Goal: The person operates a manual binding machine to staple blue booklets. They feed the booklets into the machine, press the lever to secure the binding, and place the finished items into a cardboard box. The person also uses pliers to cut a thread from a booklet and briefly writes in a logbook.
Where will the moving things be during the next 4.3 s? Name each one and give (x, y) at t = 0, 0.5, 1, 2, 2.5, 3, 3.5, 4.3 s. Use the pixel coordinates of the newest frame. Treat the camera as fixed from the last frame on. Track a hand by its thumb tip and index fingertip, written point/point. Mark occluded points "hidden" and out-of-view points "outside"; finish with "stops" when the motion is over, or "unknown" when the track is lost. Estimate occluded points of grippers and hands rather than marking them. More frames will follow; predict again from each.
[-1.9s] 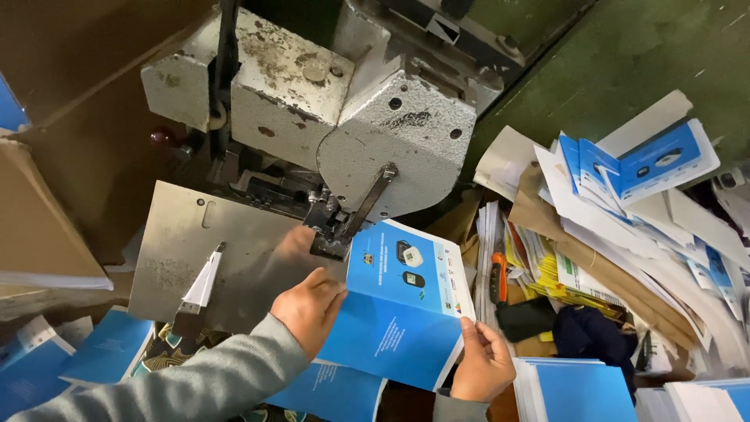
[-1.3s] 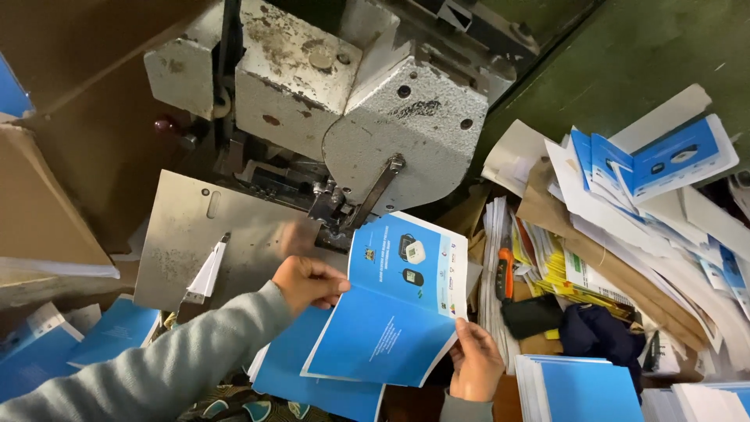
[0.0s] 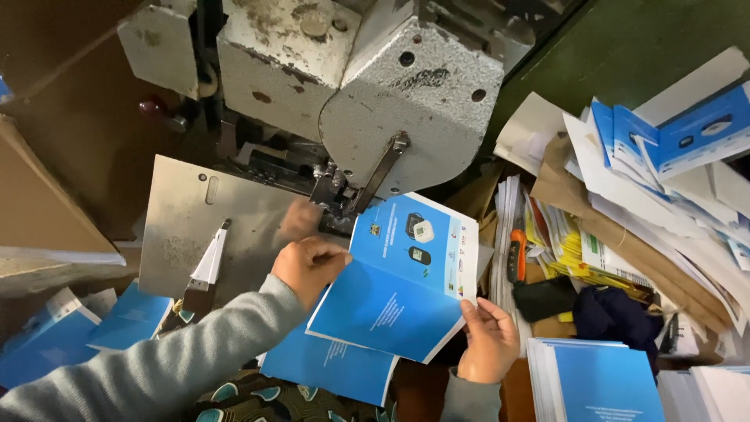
blue booklet: (401, 280) (400, 282) (391, 275) (298, 242) (294, 237) (343, 254) (347, 254) (306, 269)
left hand: (347, 258)/(348, 263) (341, 261)/(347, 265) (339, 256)/(339, 257) (243, 184)/(228, 181) (243, 189)/(232, 183) (309, 240)/(306, 225) (293, 270)/(289, 252) (211, 336)/(236, 341)
right hand: (463, 304)/(480, 300) (460, 303)/(480, 301) (463, 293)/(474, 287) (375, 219)/(381, 217) (376, 220)/(382, 218) (374, 213)/(377, 218) (400, 238)/(414, 223) (310, 330)/(332, 276)

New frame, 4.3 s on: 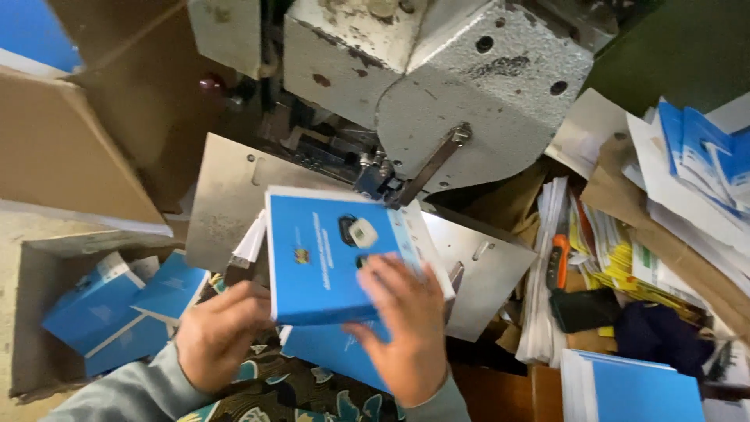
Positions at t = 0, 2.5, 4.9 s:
blue booklet: (346, 258) (352, 332) hidden
left hand: (252, 315)/(275, 323) (257, 262)/(286, 236) outside
right hand: (347, 319)/(373, 267) (402, 352)/(403, 341) outside

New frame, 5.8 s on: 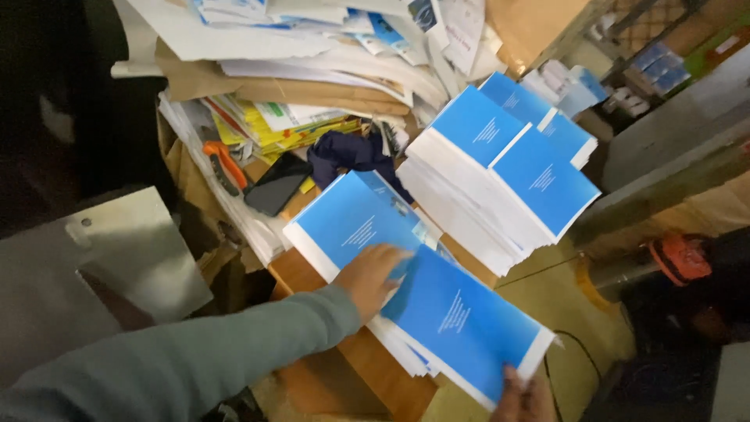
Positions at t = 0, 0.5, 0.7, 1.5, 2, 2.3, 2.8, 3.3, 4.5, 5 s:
blue booklet: (463, 319) (407, 320) (371, 318) (340, 343) (194, 344) (149, 290) (64, 289) outside outside outside
left hand: (400, 278)/(412, 254) (347, 307)/(359, 287) (324, 318)/(331, 289) (248, 337)/(268, 327) (68, 381)/(55, 377) outside outside outside outside outside
right hand: (508, 368)/(508, 374) (394, 370)/(410, 333) (355, 344)/(380, 325) (386, 360)/(387, 346) (236, 310)/(260, 356) (219, 279)/(229, 260) (126, 239)/(155, 228) outside outside outside

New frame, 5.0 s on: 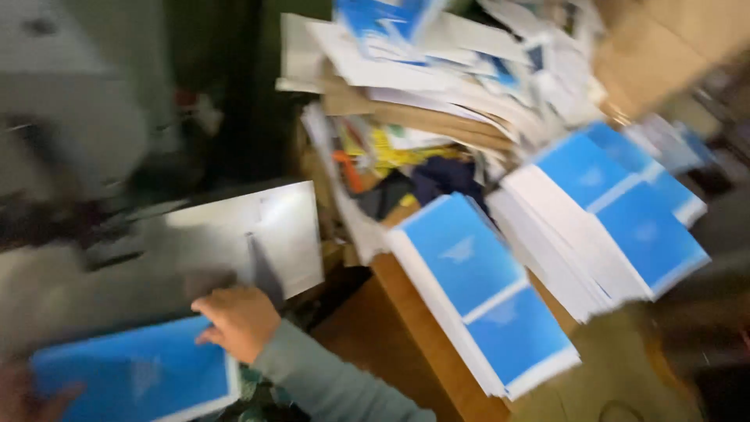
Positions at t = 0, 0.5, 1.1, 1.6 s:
blue booklet: (138, 372) (194, 322) stops
blue booklet: (455, 252) (455, 252) (468, 243) (502, 298)
left hand: (79, 381)/(35, 338) (332, 284)/(373, 263) (414, 255)/(452, 242) (461, 278)/(471, 264)
right hand: (198, 338)/(193, 306) (518, 336)/(522, 323) (499, 269)/(518, 253) (517, 357)/(529, 314)

